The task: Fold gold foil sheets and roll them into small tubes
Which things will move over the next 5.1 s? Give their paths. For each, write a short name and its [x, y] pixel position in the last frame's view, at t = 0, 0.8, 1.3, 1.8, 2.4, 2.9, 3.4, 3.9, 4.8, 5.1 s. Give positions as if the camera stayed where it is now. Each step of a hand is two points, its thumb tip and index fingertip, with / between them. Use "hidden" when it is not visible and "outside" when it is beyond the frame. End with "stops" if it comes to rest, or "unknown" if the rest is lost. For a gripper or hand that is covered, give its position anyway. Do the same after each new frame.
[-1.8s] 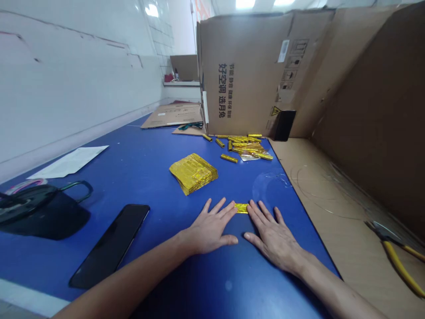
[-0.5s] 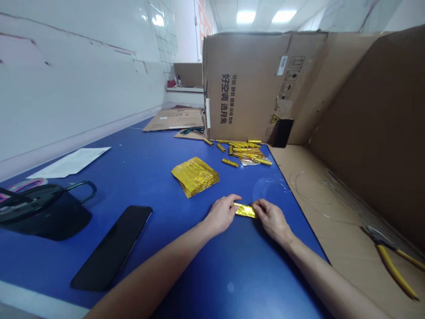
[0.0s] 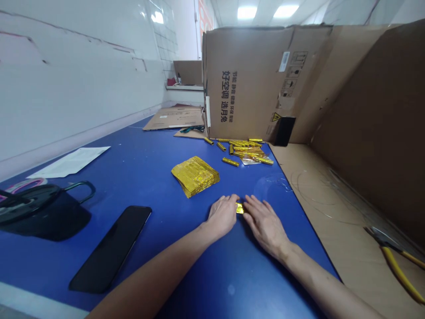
folded gold foil sheet: [240, 209] [244, 210] [246, 213] [247, 209] [243, 214] [249, 213] [249, 214] [246, 214] [244, 215] [247, 219]
left hand: [234, 205]/[239, 201] [249, 234]/[243, 204] [252, 259]/[246, 216] [253, 266]/[247, 220] [240, 250]/[238, 214] [261, 254]/[252, 213] unknown
right hand: [247, 215]/[244, 203] [245, 239]/[245, 210] [255, 229]/[252, 207] [240, 242]/[239, 212] [249, 240]/[250, 212] [248, 240]/[250, 212] [254, 229]/[259, 206] [245, 239]/[245, 211] [253, 235]/[251, 212] [259, 223]/[252, 214]

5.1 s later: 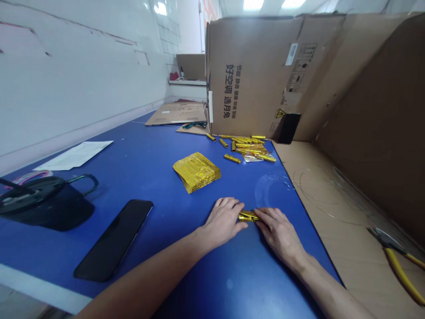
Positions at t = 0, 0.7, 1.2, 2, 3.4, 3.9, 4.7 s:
folded gold foil sheet: [247, 216] [254, 220] [253, 220] [256, 220] [253, 216] [242, 216] [233, 211]
left hand: [247, 223]/[246, 207] [249, 214]/[248, 211] [242, 211]/[246, 209] [251, 213]/[249, 211] [247, 219]/[248, 206] [237, 218]/[242, 209] [255, 252]/[249, 215]
right hand: [259, 220]/[253, 211] [262, 217]/[257, 209] [263, 218]/[257, 214] [264, 219]/[261, 215] [262, 218]/[260, 210] [254, 237]/[246, 220] [247, 261]/[243, 218]

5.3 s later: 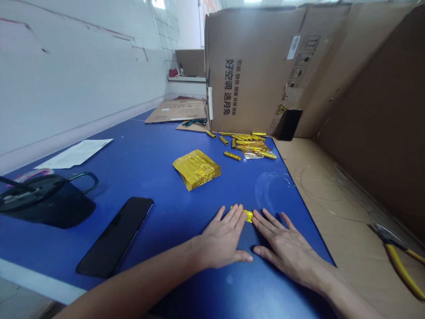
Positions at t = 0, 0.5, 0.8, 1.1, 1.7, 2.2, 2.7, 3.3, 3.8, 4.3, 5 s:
right hand: [256, 249]/[250, 218] [259, 245]/[252, 215] [248, 249]/[243, 216] [253, 246]/[246, 216] [257, 237]/[248, 217] [261, 218]/[252, 216] [266, 222]/[263, 225] [260, 221]/[258, 226] [261, 220]/[259, 223] [260, 219]/[259, 223] [252, 229]/[249, 226]

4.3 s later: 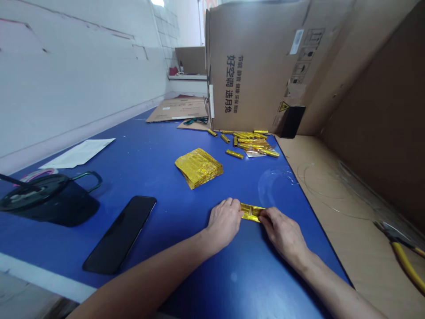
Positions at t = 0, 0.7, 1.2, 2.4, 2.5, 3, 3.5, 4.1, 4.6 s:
folded gold foil sheet: [250, 213] [249, 213] [250, 213] [252, 218] [252, 219] [251, 223] [249, 233] [249, 231] [249, 229]
left hand: [240, 212]/[239, 212] [240, 213]/[239, 213] [248, 235]/[249, 220] [244, 231]/[247, 213] [245, 230]/[247, 213] [243, 227]/[250, 224] [242, 233]/[246, 235] [241, 234]/[244, 234] [241, 239]/[247, 233]
right hand: [263, 217]/[262, 221] [255, 226]/[252, 224] [255, 227]/[251, 224] [240, 267]/[240, 239] [239, 269]/[240, 240] [250, 256]/[239, 251] [258, 237]/[255, 240] [259, 238]/[254, 242] [256, 237]/[251, 242]

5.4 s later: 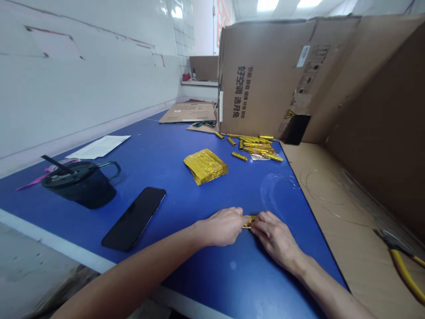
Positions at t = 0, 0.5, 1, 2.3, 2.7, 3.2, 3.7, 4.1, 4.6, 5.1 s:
left hand: [240, 230]/[246, 228] [236, 226]/[250, 224] [235, 221]/[251, 220] [260, 274]/[260, 236] [259, 293]/[257, 244] [258, 291]/[257, 244] [258, 295]/[258, 243] [256, 287]/[254, 241] [262, 266]/[249, 218] [259, 282]/[250, 225]
right hand: [253, 227]/[251, 234] [253, 221]/[254, 226] [253, 221]/[252, 219] [259, 214]/[257, 203] [259, 213]/[257, 203] [260, 213]/[258, 202] [233, 213]/[237, 194] [242, 198]/[247, 184] [254, 199]/[251, 187] [254, 198]/[250, 188]

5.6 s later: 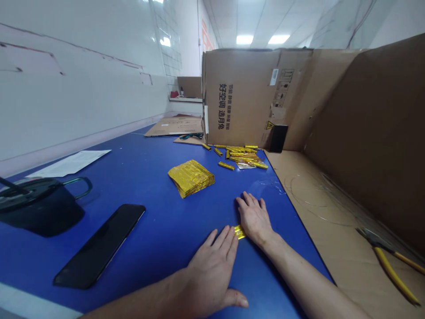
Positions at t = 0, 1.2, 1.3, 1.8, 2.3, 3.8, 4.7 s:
left hand: [252, 304]/[239, 238] [250, 307]/[239, 238] [249, 307]/[239, 239] [238, 292]/[238, 232] [244, 281]/[241, 226] [240, 288]/[236, 229] [229, 229]/[228, 230]
right hand: [242, 207]/[237, 199] [242, 205]/[242, 193] [243, 205]/[241, 196] [250, 262]/[243, 225] [247, 261]/[244, 226] [247, 266]/[241, 227] [247, 230]/[241, 231]

